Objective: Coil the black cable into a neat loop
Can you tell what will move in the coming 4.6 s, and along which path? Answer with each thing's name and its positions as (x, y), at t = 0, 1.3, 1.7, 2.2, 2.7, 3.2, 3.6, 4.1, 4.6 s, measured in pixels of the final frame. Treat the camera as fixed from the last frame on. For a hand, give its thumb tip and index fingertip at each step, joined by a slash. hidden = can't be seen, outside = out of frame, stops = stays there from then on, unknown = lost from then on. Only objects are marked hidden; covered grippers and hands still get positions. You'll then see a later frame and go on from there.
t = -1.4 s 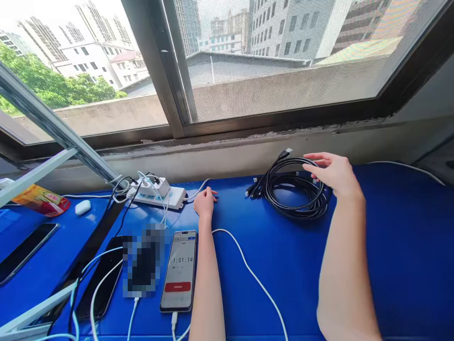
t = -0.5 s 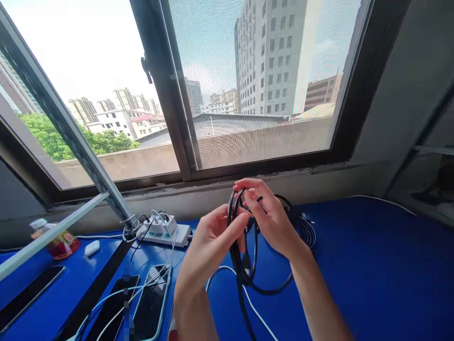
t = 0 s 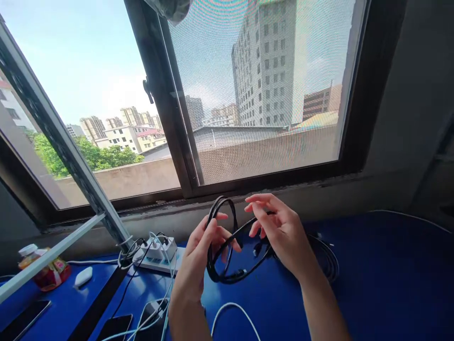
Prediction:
black HDMI cable: (231, 243) (234, 198) (260, 233) (257, 241) (256, 241) (249, 233) (239, 236) (233, 240) (240, 223)
left hand: (225, 216)/(229, 220) (177, 211)/(171, 198) (169, 214)/(185, 217) (224, 219)/(235, 251) (225, 217)/(244, 233) (218, 217)/(235, 255) (218, 213)/(237, 238) (209, 205)/(227, 239) (200, 204)/(209, 248)
right hand: (251, 202)/(244, 203) (300, 189)/(320, 227) (333, 185)/(339, 213) (308, 199)/(276, 225) (279, 204)/(260, 235) (265, 199)/(253, 208) (242, 216)/(245, 234) (232, 220)/(243, 237) (240, 214)/(242, 192)

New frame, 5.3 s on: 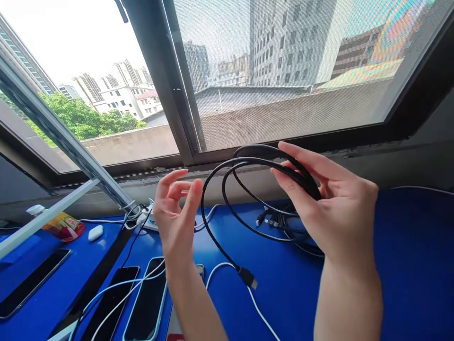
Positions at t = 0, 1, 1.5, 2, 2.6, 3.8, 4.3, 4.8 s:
black HDMI cable: (255, 199) (256, 213) (264, 192) (276, 176) (258, 184) (262, 194) (261, 195) (254, 202)
left hand: (202, 178)/(189, 170) (226, 175)/(230, 199) unknown
right hand: (270, 173)/(274, 148) (249, 197)/(238, 175) (263, 184)/(257, 166) (275, 189)/(315, 150) (275, 164)/(280, 135) (271, 161)/(270, 156) (269, 164)/(266, 150) (257, 170)/(256, 161)

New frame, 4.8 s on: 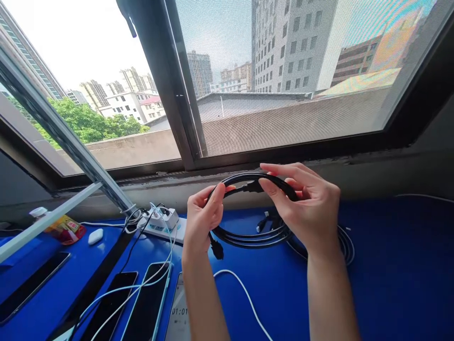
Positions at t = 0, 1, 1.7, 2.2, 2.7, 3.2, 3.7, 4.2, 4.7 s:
black HDMI cable: (254, 208) (253, 215) (251, 214) (249, 214) (248, 214) (251, 216) (250, 215) (230, 224) (232, 234)
left hand: (229, 181)/(234, 195) (228, 184)/(229, 202) (225, 182)/(231, 200) (237, 190)/(227, 207) (228, 190)/(223, 213) (239, 195)/(233, 213) (225, 196)/(223, 213) (212, 211)/(209, 219) (217, 233)/(215, 222)
right hand: (257, 177)/(256, 168) (256, 184)/(251, 173) (255, 181)/(251, 177) (254, 181)/(249, 178) (259, 176)/(246, 176) (248, 188)/(250, 182) (258, 187)/(261, 178) (243, 210)/(239, 208) (242, 219)/(244, 216)

